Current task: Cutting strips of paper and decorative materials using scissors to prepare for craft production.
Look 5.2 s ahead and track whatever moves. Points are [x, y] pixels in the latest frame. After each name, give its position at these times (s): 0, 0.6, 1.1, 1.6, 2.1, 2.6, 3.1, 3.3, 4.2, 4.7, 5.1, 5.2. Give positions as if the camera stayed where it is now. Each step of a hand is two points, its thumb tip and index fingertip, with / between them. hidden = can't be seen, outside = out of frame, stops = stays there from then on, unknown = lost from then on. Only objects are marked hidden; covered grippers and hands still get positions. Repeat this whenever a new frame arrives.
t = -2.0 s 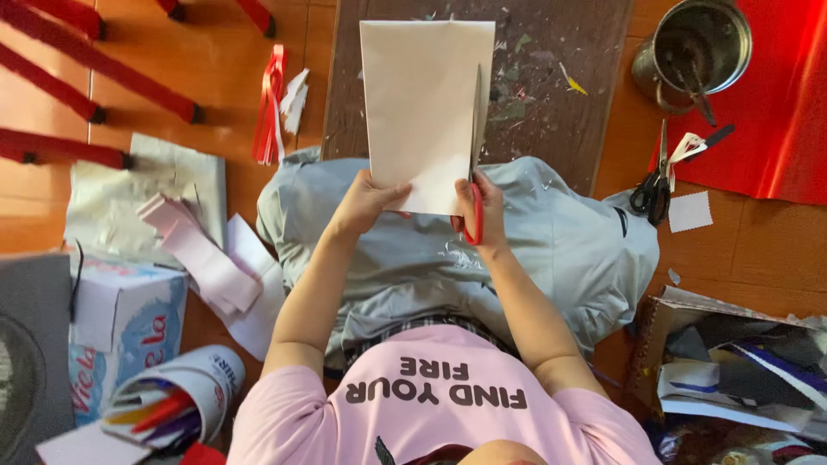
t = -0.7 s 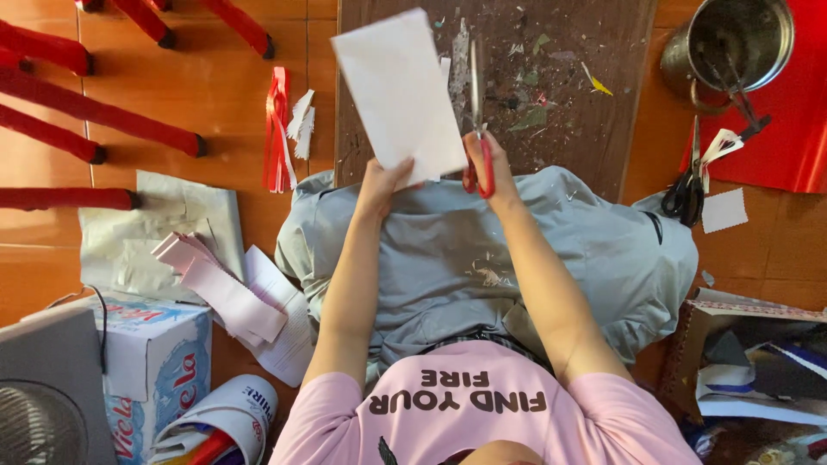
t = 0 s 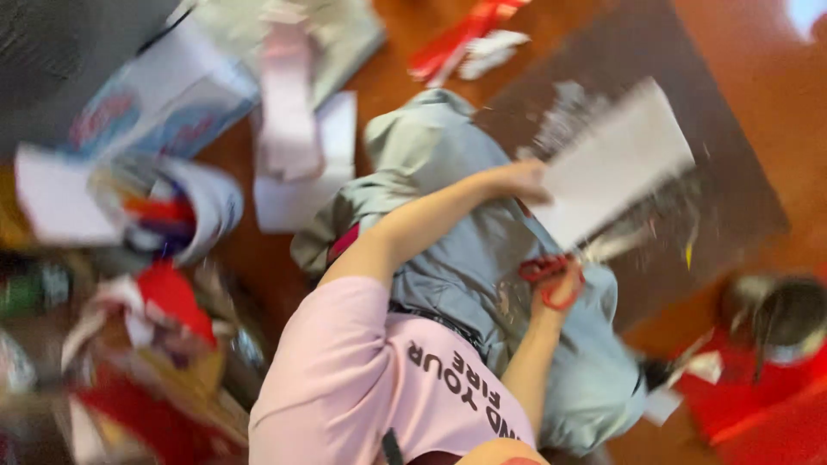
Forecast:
red-handled scissors: [572, 258] [583, 284] [611, 297] [568, 287] [589, 271] [594, 267] [599, 268] [596, 266] [599, 265] [619, 265] [630, 253] [634, 249]
folded white paper sheet: [610, 165] [663, 202] [707, 213] [666, 133] [624, 150] [611, 175] [609, 182] [610, 179] [621, 182] [623, 189] [619, 188] [620, 182]
left hand: [548, 202]/[544, 200] [583, 223]/[597, 214] [619, 233]/[636, 211] [601, 193]/[603, 189] [610, 203]/[610, 203] [602, 208]/[602, 209] [605, 209]/[605, 209] [604, 210]/[604, 210] [596, 221]/[596, 220] [589, 226]/[588, 226] stops
right hand: [580, 260]/[568, 251] [515, 235]/[504, 230] [523, 270]/[516, 262] [538, 281]/[536, 271] [569, 271]/[579, 271] [576, 265]/[577, 263] [585, 265]/[580, 263] [580, 265]/[575, 265] [588, 257]/[585, 258] [615, 262]/[616, 246] [626, 248]/[605, 242] [633, 248]/[613, 238]

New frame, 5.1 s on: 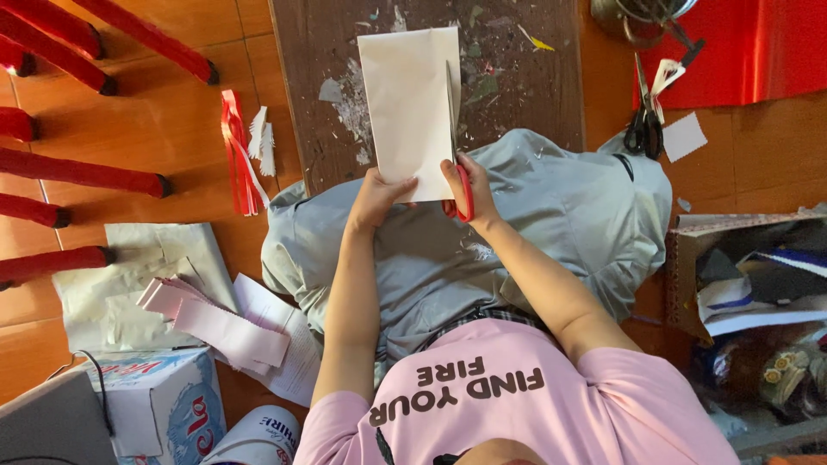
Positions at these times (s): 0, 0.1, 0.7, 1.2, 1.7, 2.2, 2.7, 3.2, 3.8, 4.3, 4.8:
red-handled scissors: [456, 155] [453, 150] [449, 119] [450, 134] [638, 77] [500, 128] [491, 133] [504, 114] [506, 117] [512, 109] [487, 207]
folded white paper sheet: [410, 114] [404, 110] [403, 117] [382, 110] [567, 80] stops
white paper strip: hidden hidden hidden [412, 93] [412, 93] [412, 93] [412, 93] [412, 93] [412, 93] [414, 89] [428, 120]
left hand: [415, 178]/[418, 175] [413, 177]/[416, 174] [414, 176]/[416, 172] [409, 170]/[410, 172] [456, 213]/[460, 201] outside/[545, 455] outside/[539, 424] [396, 19]/[392, 8] [425, 36]/[394, 31] [421, 38]/[408, 39] [415, 123]/[404, 110]
right hand: [444, 162]/[439, 168] [446, 156]/[439, 160] [436, 121]/[436, 139] [439, 149]/[438, 137] [638, 99]/[656, 85] [496, 146]/[505, 135] [488, 149]/[499, 140] [502, 131]/[514, 118] [506, 133]/[515, 118] [508, 127]/[516, 111] [494, 239]/[475, 210]

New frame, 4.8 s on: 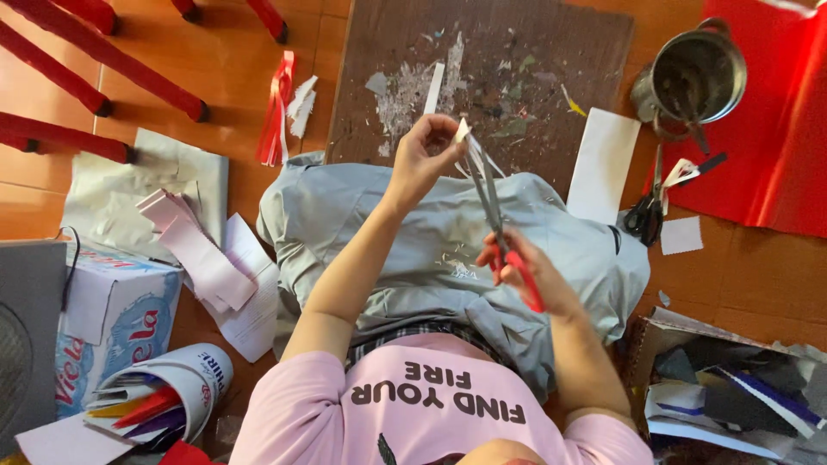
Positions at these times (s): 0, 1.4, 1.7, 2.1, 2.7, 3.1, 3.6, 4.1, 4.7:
red-handled scissors: [500, 239] [470, 282] [503, 229] [554, 205] [433, 260] stops
white paper strip: [473, 149] [435, 251] [468, 243] [453, 173] [385, 151] [386, 156] [396, 171] [395, 189] [403, 211]
left hand: [463, 144]/[457, 130] [454, 245]/[446, 261] [461, 260]/[457, 257] [432, 231]/[437, 237] [387, 155]/[403, 155] [383, 156]/[401, 156] [386, 163]/[404, 165] [376, 161]/[396, 163] [374, 166]/[394, 166]
right hand: [498, 270]/[487, 240] [501, 305]/[456, 297] [468, 250]/[488, 227] [515, 217]/[540, 201] [418, 280]/[423, 259] [413, 277]/[424, 262] [412, 272]/[425, 263] [412, 274]/[425, 272] [411, 276]/[421, 273]

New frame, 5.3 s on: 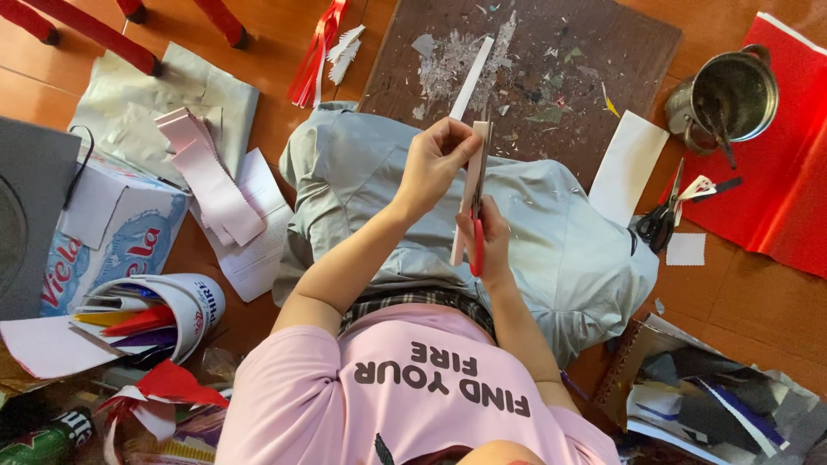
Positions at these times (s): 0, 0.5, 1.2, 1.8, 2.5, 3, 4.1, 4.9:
red-handled scissors: [478, 209] [479, 208] [464, 210] [458, 208] [457, 212] [464, 211] [477, 209] [517, 231]
white paper strip: [472, 187] [474, 187] [455, 73] [452, 92] [454, 88] [459, 135] [473, 175] [424, 116]
left hand: [476, 137]/[473, 142] [482, 151]/[480, 153] [453, 74]/[473, 96] [444, 81]/[465, 97] [439, 67]/[456, 88] [453, 93]/[468, 116] [471, 126]/[470, 130] [400, 77]/[400, 79]
right hand: [458, 212]/[465, 215] [460, 210]/[464, 209] [462, 234]/[447, 209] [436, 221]/[447, 214] [435, 230]/[448, 218] [441, 222]/[454, 211] [456, 209]/[467, 216] [504, 223]/[508, 207]

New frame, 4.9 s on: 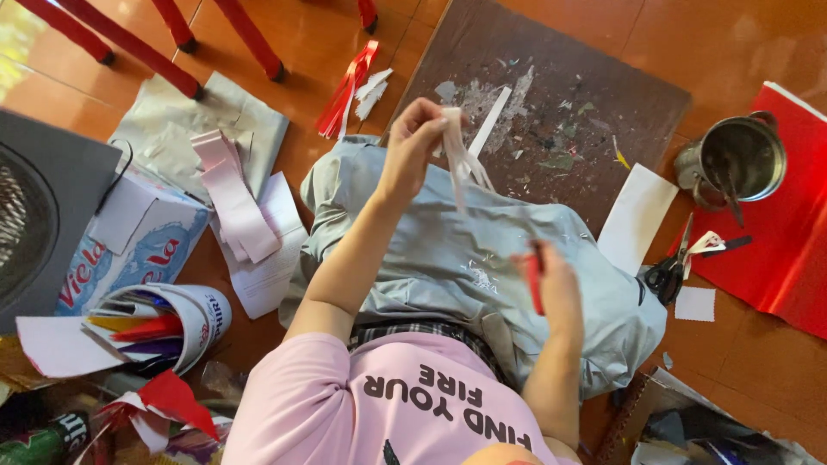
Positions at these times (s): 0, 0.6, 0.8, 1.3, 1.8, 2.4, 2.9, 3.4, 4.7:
red-handled scissors: [535, 269] [612, 225] [574, 212] [556, 217] [548, 218] [540, 211] [513, 248] [517, 300] [488, 277]
white paper strip: [490, 121] [490, 121] [490, 121] [490, 121] [490, 121] [557, 14] [491, 145] [487, 285] [469, 263]
white paper strip: [459, 152] [537, 224] [474, 116] [407, 82] [400, 112] stops
left hand: [443, 116]/[442, 117] [492, 211]/[501, 209] [445, 117]/[453, 108] [393, 89]/[385, 78] [515, 104]/[509, 82] [510, 93]/[506, 94] [500, 140]/[499, 141] [498, 211]/[508, 218] [473, 145]/[492, 147]
right hand: [523, 259]/[528, 244] [578, 227]/[596, 215] [550, 217]/[560, 209] [543, 215]/[545, 210] [539, 217]/[536, 214] [526, 212]/[527, 209] [508, 279]/[491, 250] [529, 333]/[493, 299] [469, 294]/[477, 275]

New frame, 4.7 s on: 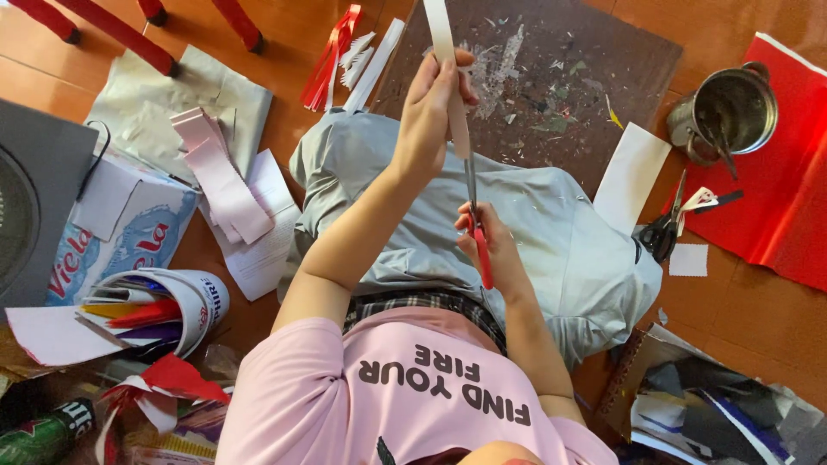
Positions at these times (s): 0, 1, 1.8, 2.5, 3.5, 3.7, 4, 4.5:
red-handled scissors: [474, 213] [465, 211] [466, 215] [475, 212] [489, 208] [489, 207] [487, 205] [531, 192]
white paper strip: [448, 75] [446, 100] [453, 140] [463, 160] [482, 194] [482, 194] [480, 195] [521, 161]
left hand: [449, 62]/[470, 63] [439, 65]/[459, 78] [445, 79]/[463, 92] [463, 102]/[462, 99] [494, 139]/[490, 147] [493, 139]/[490, 145] [491, 140]/[490, 146] [499, 175]/[498, 185]
right hand: [456, 232]/[463, 212] [446, 220]/[457, 224] [445, 219]/[453, 218] [454, 219]/[460, 222] [468, 208]/[474, 216] [469, 208]/[474, 216] [467, 208]/[474, 214] [515, 195]/[505, 194]

